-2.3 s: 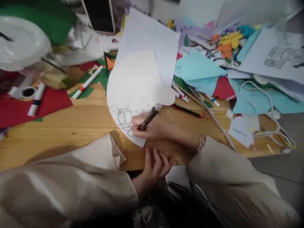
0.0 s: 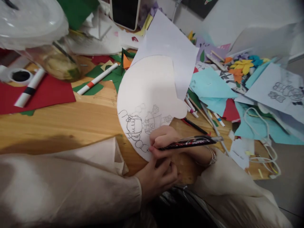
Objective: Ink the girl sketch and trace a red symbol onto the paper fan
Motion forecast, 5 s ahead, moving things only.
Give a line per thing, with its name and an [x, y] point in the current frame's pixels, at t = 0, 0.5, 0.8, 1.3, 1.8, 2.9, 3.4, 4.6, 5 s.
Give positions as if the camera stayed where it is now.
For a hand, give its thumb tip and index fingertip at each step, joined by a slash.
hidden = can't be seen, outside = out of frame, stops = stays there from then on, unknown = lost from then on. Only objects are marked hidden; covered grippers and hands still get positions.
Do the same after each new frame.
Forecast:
black patterned pen: [186, 143] [187, 144] [188, 144] [188, 143] [189, 142] [192, 142] stops
right hand: [149, 149]/[161, 150] [150, 150]/[163, 150] [149, 149]/[162, 150] [150, 148]/[165, 148] [150, 147]/[167, 147] [151, 147]/[168, 149] [151, 146]/[166, 148] [152, 144]/[166, 146] unknown

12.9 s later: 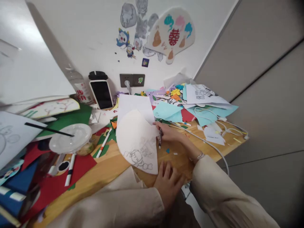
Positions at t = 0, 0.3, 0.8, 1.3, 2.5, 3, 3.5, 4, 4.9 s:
white paper fan with girl sketch: [138, 139] [141, 132] [137, 137] [149, 162] [154, 165] [157, 160] [152, 164] stops
black patterned pen: [160, 137] [167, 139] [173, 152] [176, 128] [186, 174] [183, 142] [152, 125] [157, 128] [158, 127]
left hand: [182, 187]/[185, 174] [184, 188]/[184, 178] [152, 158]/[152, 145] [156, 198]/[161, 183] unknown
right hand: [159, 138]/[157, 131] [162, 135]/[165, 128] [165, 148]/[169, 140] [169, 128]/[173, 129] [177, 180]/[178, 168] [167, 142]/[166, 146] [141, 140]/[145, 135] [142, 140]/[150, 138] [143, 138]/[150, 137]

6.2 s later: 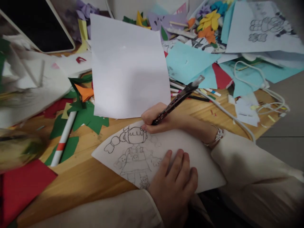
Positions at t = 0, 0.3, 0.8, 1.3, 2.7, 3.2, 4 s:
black patterned pen: [177, 101] [176, 100] [177, 101] [178, 101] [181, 97] [181, 97] [186, 83]
right hand: [143, 127]/[157, 125] [143, 127]/[158, 125] [144, 127]/[157, 125] [143, 127]/[157, 126] [145, 124]/[158, 124] [146, 124]/[159, 123] [145, 117]/[158, 118]

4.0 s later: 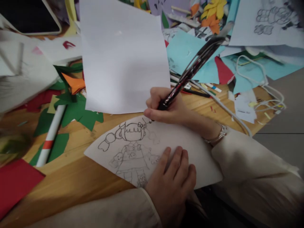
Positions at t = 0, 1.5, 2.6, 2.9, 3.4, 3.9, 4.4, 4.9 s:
black patterned pen: [190, 74] [185, 106] [183, 104] [183, 104] [183, 102] [182, 93] [183, 102] [180, 98]
right hand: [143, 112]/[157, 114] [141, 132]/[155, 132] [141, 131]/[156, 131] [142, 131]/[157, 131] [142, 131]/[156, 130] [140, 129]/[149, 130] [140, 131]/[156, 129] [141, 131]/[155, 129]

